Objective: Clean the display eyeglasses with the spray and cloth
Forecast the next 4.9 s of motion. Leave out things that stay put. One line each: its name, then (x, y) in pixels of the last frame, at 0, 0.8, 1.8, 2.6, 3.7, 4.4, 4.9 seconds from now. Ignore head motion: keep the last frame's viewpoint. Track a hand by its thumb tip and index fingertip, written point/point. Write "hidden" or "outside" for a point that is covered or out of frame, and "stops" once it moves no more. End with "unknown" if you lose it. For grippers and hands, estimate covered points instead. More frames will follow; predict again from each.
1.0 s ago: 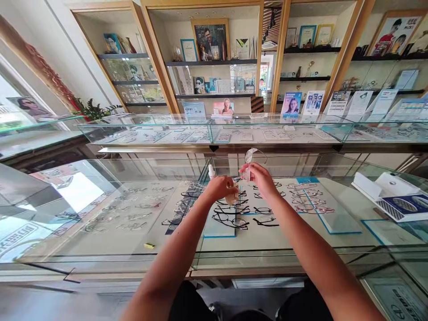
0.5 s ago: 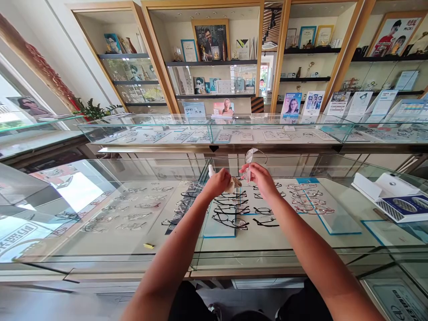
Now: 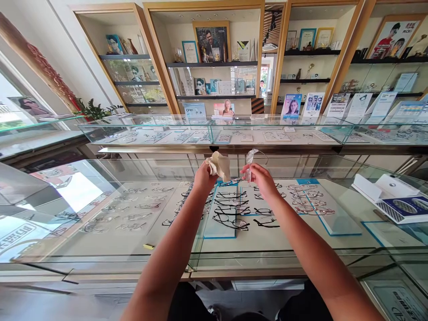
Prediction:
thin metal-frame eyeglasses: (249, 166) (250, 165) (241, 172) (236, 177) stops
beige cleaning cloth: (220, 166) (227, 165) (231, 166) (233, 173) (235, 172) (242, 168) (240, 170)
left hand: (214, 160)/(215, 159) (224, 160)/(226, 157) (224, 157)/(233, 164) (235, 166)/(226, 171) (240, 167)/(238, 171) (242, 169)/(241, 170) (238, 166)/(236, 176)
right hand: (248, 166)/(244, 170) (249, 165)/(244, 171) (240, 174)/(237, 183) (236, 179)/(234, 186) (238, 180)/(234, 184) (238, 179)/(235, 183) (235, 182)/(235, 191)

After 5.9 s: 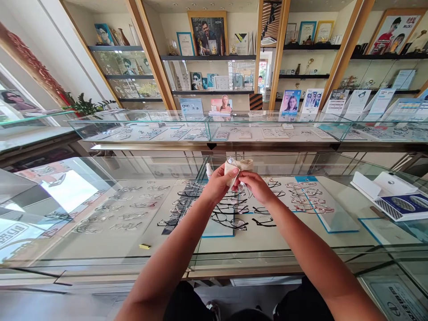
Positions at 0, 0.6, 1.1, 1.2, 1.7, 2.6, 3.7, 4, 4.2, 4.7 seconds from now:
thin metal-frame eyeglasses: (235, 174) (234, 175) (237, 174) (237, 174) (235, 175) (238, 174) (254, 161) (251, 162) (249, 163) (244, 166)
beige cleaning cloth: (237, 168) (237, 169) (239, 167) (238, 166) (236, 168) (239, 165) (237, 165) (244, 175) (247, 180) (243, 184)
left hand: (240, 168)/(235, 174) (236, 165)/(235, 177) (234, 165)/(233, 173) (237, 169)/(237, 173) (230, 161)/(234, 176) (237, 169)/(237, 172) (229, 158)/(232, 167) (236, 165)/(237, 180) (239, 167)/(238, 185) (238, 171)/(245, 185)
right hand: (237, 177)/(236, 186) (236, 180)/(235, 189) (242, 178)/(241, 187) (243, 177)/(242, 186) (238, 179)/(238, 188) (243, 175)/(241, 184) (256, 162)/(251, 164) (252, 162)/(247, 165) (251, 164)/(246, 168) (247, 167)/(244, 173)

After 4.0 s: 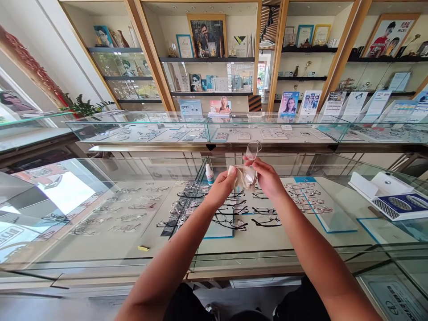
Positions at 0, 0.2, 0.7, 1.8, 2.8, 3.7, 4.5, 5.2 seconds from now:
thin metal-frame eyeglasses: (251, 163) (249, 164) (243, 167) (240, 167) (242, 165) (243, 165) (224, 158) (241, 164)
beige cleaning cloth: (243, 176) (246, 180) (243, 184) (242, 182) (244, 180) (245, 180) (231, 173) (239, 176)
left hand: (236, 166)/(237, 181) (239, 168)/(237, 186) (237, 171)/(245, 185) (249, 185)/(243, 191) (250, 176)/(247, 181) (250, 180)/(248, 181) (230, 163)/(228, 172) (248, 173)/(242, 180)
right hand: (252, 163)/(247, 166) (250, 164)/(246, 169) (247, 167)/(244, 173) (244, 169)/(237, 172) (242, 168)/(237, 171) (245, 166)/(239, 169) (240, 172)/(239, 178) (248, 164)/(244, 172)

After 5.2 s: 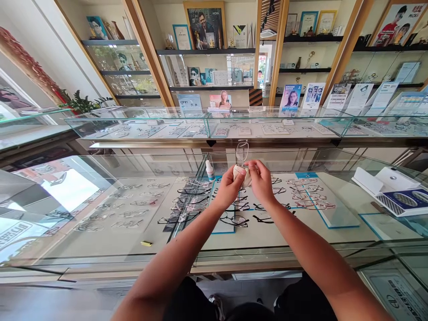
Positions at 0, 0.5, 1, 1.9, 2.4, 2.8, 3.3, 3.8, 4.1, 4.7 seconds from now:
thin metal-frame eyeglasses: (241, 160) (247, 163) (246, 162) (269, 153) (270, 150) (271, 149) (268, 149) (267, 149) (262, 153) (249, 137)
beige cleaning cloth: (240, 173) (246, 177) (243, 178) (232, 164) (228, 157) (249, 165) stops
left hand: (249, 169)/(243, 176) (248, 171)/(248, 178) (244, 167)/(247, 176) (220, 156)/(228, 156) (226, 145)/(228, 149) (251, 149)/(248, 151) (234, 176)/(231, 178) (233, 177)/(232, 171) (253, 156)/(260, 131) (245, 143)/(240, 128)
right hand: (249, 160)/(244, 168) (245, 162)/(240, 165) (243, 164)/(237, 166) (272, 146)/(267, 150) (272, 145)/(267, 152) (274, 145)/(268, 151) (270, 146)/(264, 152) (269, 147)/(264, 155) (266, 153)/(263, 163) (256, 135)/(260, 152)

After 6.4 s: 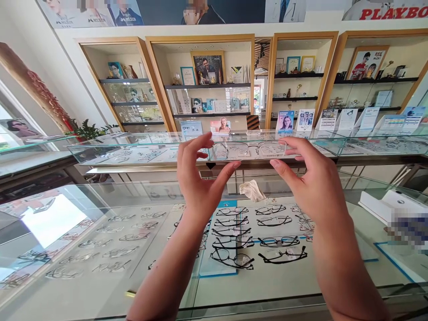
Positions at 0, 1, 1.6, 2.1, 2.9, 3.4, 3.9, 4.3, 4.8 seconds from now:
thin metal-frame eyeglasses: (246, 149) (242, 144) (241, 144) (243, 143) (244, 144) (239, 144) stops
left hand: (238, 160)/(216, 136) (227, 155)/(204, 134) (226, 155)/(207, 133) (229, 157)/(209, 136) (231, 157)/(210, 137) (227, 156)/(207, 133) (226, 155)/(207, 136) (227, 155)/(206, 135) (230, 156)/(207, 139)
right hand: (274, 160)/(276, 141) (265, 155)/(271, 125) (262, 155)/(270, 126) (260, 155)/(266, 130) (258, 155)/(265, 131) (259, 154)/(266, 124) (258, 154)/(262, 128) stops

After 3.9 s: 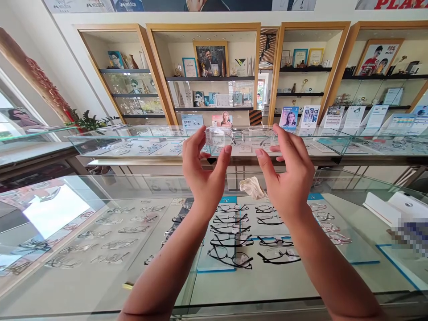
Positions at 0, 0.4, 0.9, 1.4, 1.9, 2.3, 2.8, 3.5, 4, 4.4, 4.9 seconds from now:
thin metal-frame eyeglasses: (241, 136) (240, 136) (241, 140) (242, 140) (240, 137) (240, 137) (239, 138) (242, 140) (242, 140) (243, 141) (248, 143)
left hand: (226, 150)/(206, 128) (227, 150)/(205, 127) (230, 151)/(206, 132) (231, 151)/(208, 133) (229, 149)/(206, 129) (227, 147)/(206, 129) (227, 149)/(201, 129) (233, 153)/(202, 130) (235, 154)/(205, 128) (238, 156)/(206, 127) (238, 153)/(220, 134)
right hand: (261, 150)/(266, 121) (262, 150)/(267, 120) (262, 150)/(267, 124) (263, 150)/(268, 123) (266, 151)/(268, 118) (267, 152)/(268, 117) (268, 150)/(268, 121) (282, 139)/(273, 128) (280, 138)/(271, 131) (280, 136)/(271, 135) (284, 137)/(274, 137)

